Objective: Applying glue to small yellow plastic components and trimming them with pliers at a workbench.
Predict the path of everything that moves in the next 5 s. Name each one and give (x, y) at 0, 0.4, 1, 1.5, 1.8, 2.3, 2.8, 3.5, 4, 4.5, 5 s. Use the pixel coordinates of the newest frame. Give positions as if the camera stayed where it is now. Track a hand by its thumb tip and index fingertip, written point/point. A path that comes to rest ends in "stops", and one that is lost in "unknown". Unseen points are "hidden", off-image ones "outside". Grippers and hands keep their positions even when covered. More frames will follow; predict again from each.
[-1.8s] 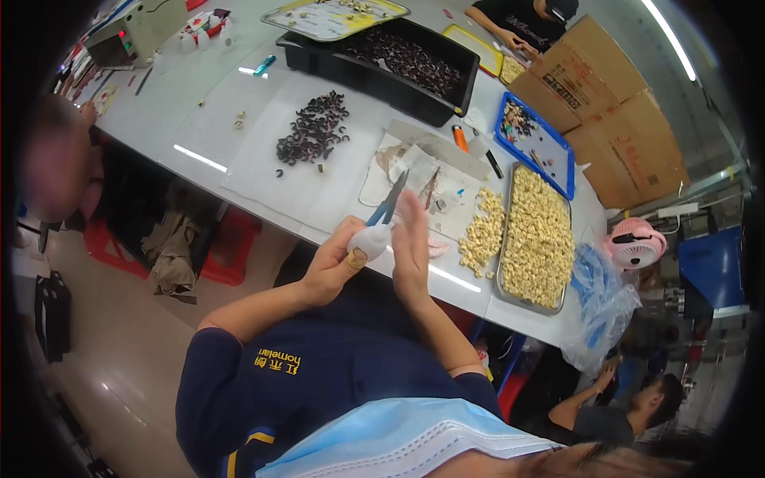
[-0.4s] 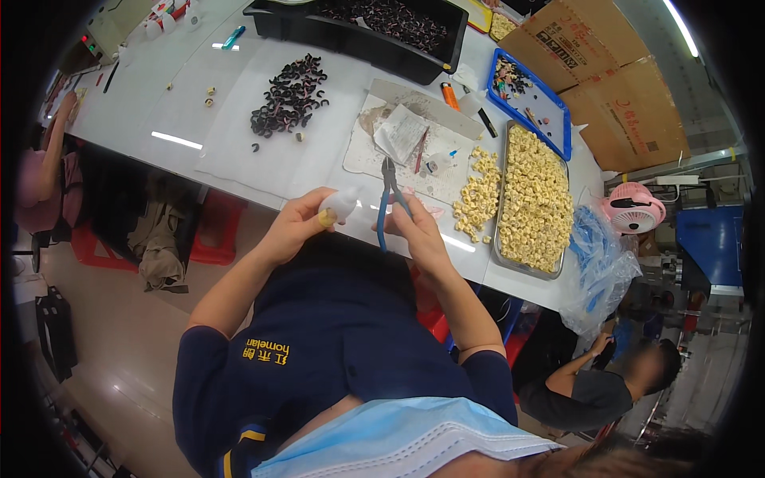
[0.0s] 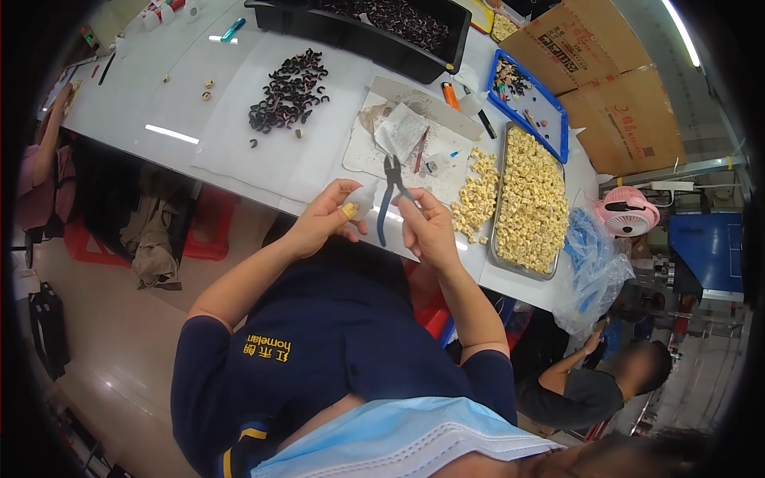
blue-handled cutting pliers: (393, 185) (376, 193) (376, 194) (372, 194) (372, 189) (365, 185) (353, 178) (370, 179) (371, 184) (384, 170) (392, 171)
white glue bottle: (357, 202) (358, 207) (364, 210) (374, 209) (374, 203) (378, 201) (365, 190) (383, 198) (387, 198) (378, 191) (378, 193)
left hand: (356, 207)/(364, 189) (362, 216)/(373, 199) (382, 228)/(381, 203) (384, 224)/(382, 198) (378, 210)/(384, 192) (384, 211)/(384, 192) (360, 192)/(369, 186) (384, 207)/(390, 185) (381, 209)/(396, 189) (379, 218)/(393, 176) (380, 202)/(391, 175)
right hand: (405, 199)/(395, 203) (387, 201)/(381, 218) (396, 197)/(385, 222) (394, 203)/(387, 191) (387, 219)/(385, 181) (360, 237)/(389, 166) (365, 234)/(374, 172) (360, 237)/(394, 161) (376, 228)/(403, 188) (398, 222)/(407, 218) (399, 222)/(412, 215)

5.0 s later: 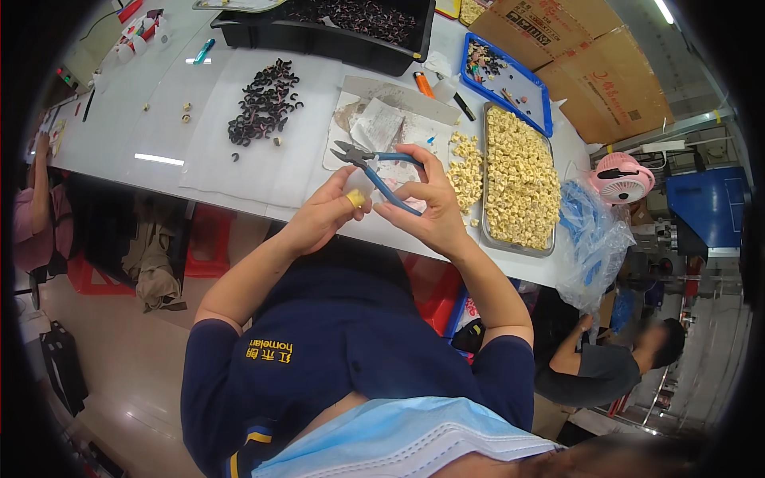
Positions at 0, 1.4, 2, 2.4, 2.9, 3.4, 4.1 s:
blue-handled cutting pliers: (367, 164) (358, 170) (360, 174) (361, 171) (355, 174) (360, 175) (362, 188)
white glue bottle: (357, 188) (366, 187) (369, 188) (370, 191) (367, 190) (364, 192) (362, 207)
left hand: (360, 196)/(369, 169) (356, 180)/(370, 175) (357, 182)/(372, 176) (353, 180)/(370, 179) (352, 174)/(375, 177) (349, 175)/(365, 176) (353, 186)/(372, 193)
right hand: (380, 213)/(393, 204) (387, 193)/(377, 144) (387, 192)/(386, 168) (390, 189)/(387, 163) (384, 190)/(377, 163) (388, 190)/(368, 140) (386, 199)/(357, 161)

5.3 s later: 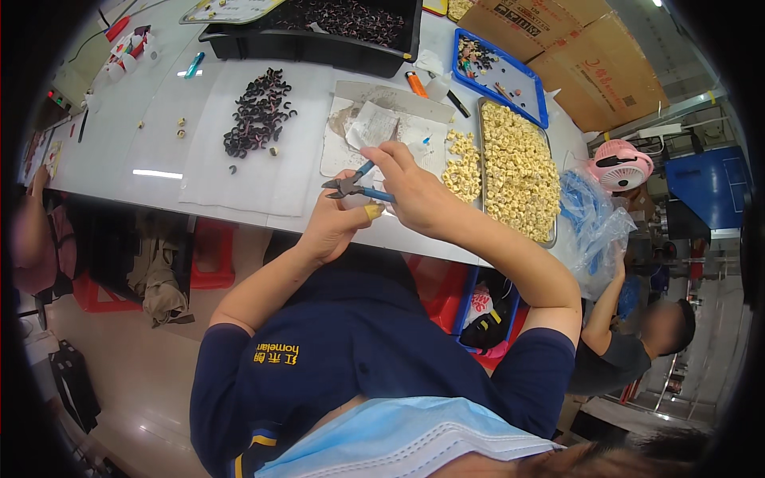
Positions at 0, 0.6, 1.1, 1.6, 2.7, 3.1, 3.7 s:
blue-handled cutting pliers: (355, 186) (352, 192) (353, 189) (351, 186) (347, 197) (350, 184) (372, 158)
white glue bottle: (356, 201) (351, 204) (352, 202) (352, 201) (353, 207) (349, 199) (327, 198)
left hand: (374, 208)/(366, 179) (372, 210)/(374, 192) (370, 209)/(370, 196) (371, 206)/(371, 191) (368, 219)/(369, 210) (372, 203)/(364, 188) (352, 199)/(340, 199)
right hand: (388, 192)/(366, 150) (396, 194)/(367, 144) (397, 194)/(365, 145) (396, 189)/(369, 138) (376, 188)/(386, 177) (383, 184)/(392, 173) (377, 182)/(386, 160)

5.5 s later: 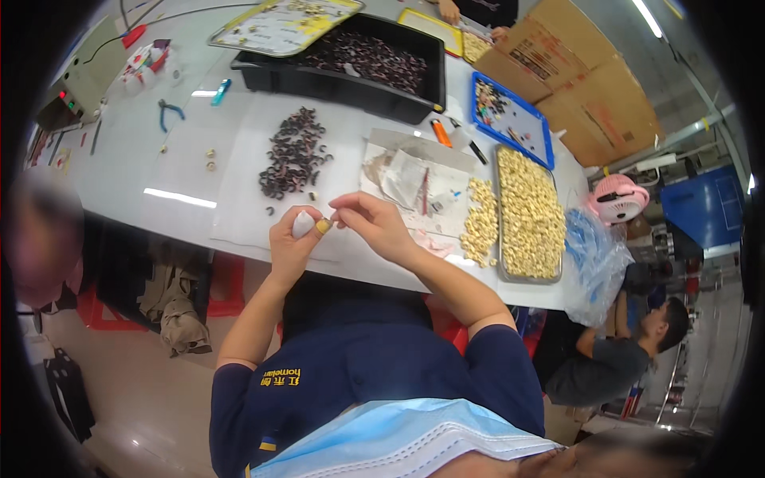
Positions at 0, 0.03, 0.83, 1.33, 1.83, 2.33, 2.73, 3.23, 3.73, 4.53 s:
white glue bottle: (304, 223) (312, 226) (414, 256) (442, 252) (541, 213) (579, 175) (575, 177) (564, 173) stops
left hand: (322, 220)/(315, 217) (331, 225)/(325, 221) (373, 215)/(407, 213) (388, 216)/(410, 210) (376, 232)/(379, 217) (374, 249)/(375, 233) (364, 255)/(365, 246) (360, 258)/(365, 249) (361, 262)/(366, 251) (364, 263)/(367, 244)
right hand: (339, 210)/(329, 202) (352, 220)/(341, 212) (409, 255)/(406, 233) (425, 253)/(424, 230) (522, 210)/(527, 193) (565, 172)/(571, 171) (562, 179)/(571, 181) (556, 179)/(560, 174) (576, 182)/(580, 175) (571, 167)/(582, 169)

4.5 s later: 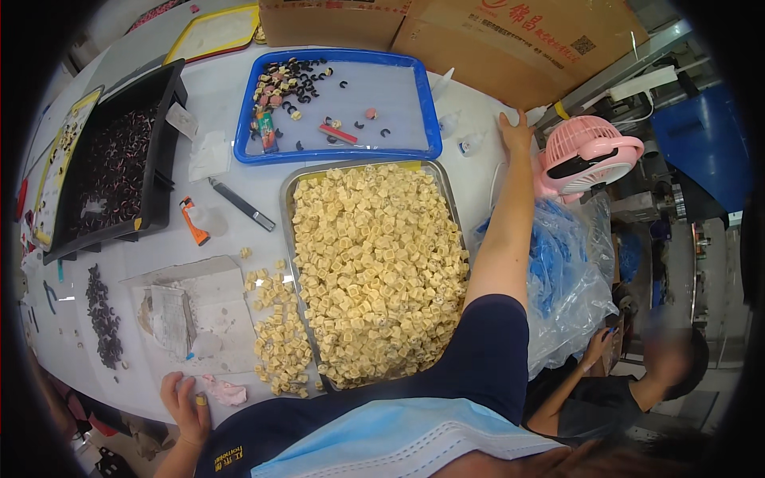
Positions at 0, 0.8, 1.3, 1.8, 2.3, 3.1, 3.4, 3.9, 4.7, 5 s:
white glue bottle with long cap: (440, 86) (446, 87) (459, 73) outside hidden hidden hidden (467, 77) (454, 82) (454, 82)
right hand: (501, 114)/(522, 111) (457, 71)/(458, 68) (481, 56)/(484, 54) outside unknown

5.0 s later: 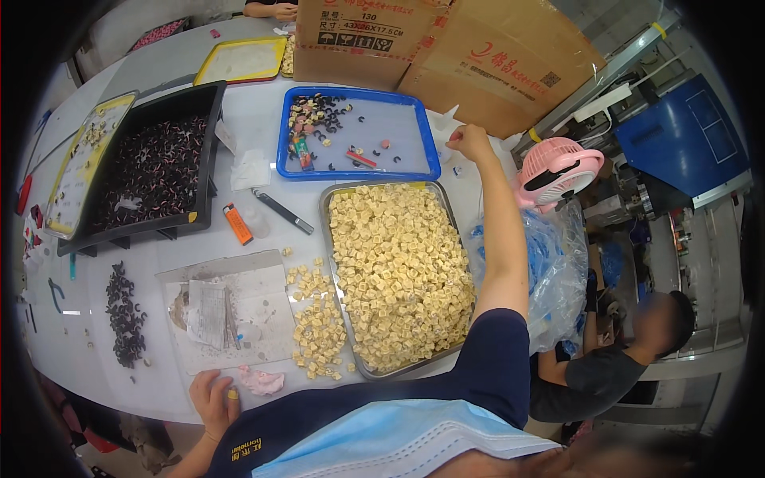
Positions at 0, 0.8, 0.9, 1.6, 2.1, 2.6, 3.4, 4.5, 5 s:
white glue bottle with blue label: (446, 152) (461, 71) (466, 63) (474, 83) (458, 133) (452, 130) stops
glue bottle with blue tip: (251, 332) (251, 332) (251, 332) (251, 332) (251, 332) (251, 332) (254, 315) (269, 375) (270, 374)
small yellow and black plastic piece: (147, 361) (147, 361) (147, 361) (147, 361) (147, 361) (147, 361) (147, 361) (144, 364) (102, 351)
left hand: (231, 393)/(225, 382) (229, 392)/(224, 381) (229, 391)/(224, 380) (230, 392)/(224, 382) (230, 393)/(224, 383) (233, 393)/(227, 380) (231, 393)/(225, 387) (147, 358)/(139, 349) (108, 345)/(102, 337)
right hand: (448, 144)/(454, 138) (485, 69)/(483, 65) (489, 62)/(488, 58) (483, 72)/(487, 64) (464, 123)/(466, 120) (470, 104)/(476, 96) (254, 325)/(256, 303) (271, 375)/(263, 352) (274, 375)/(265, 351)

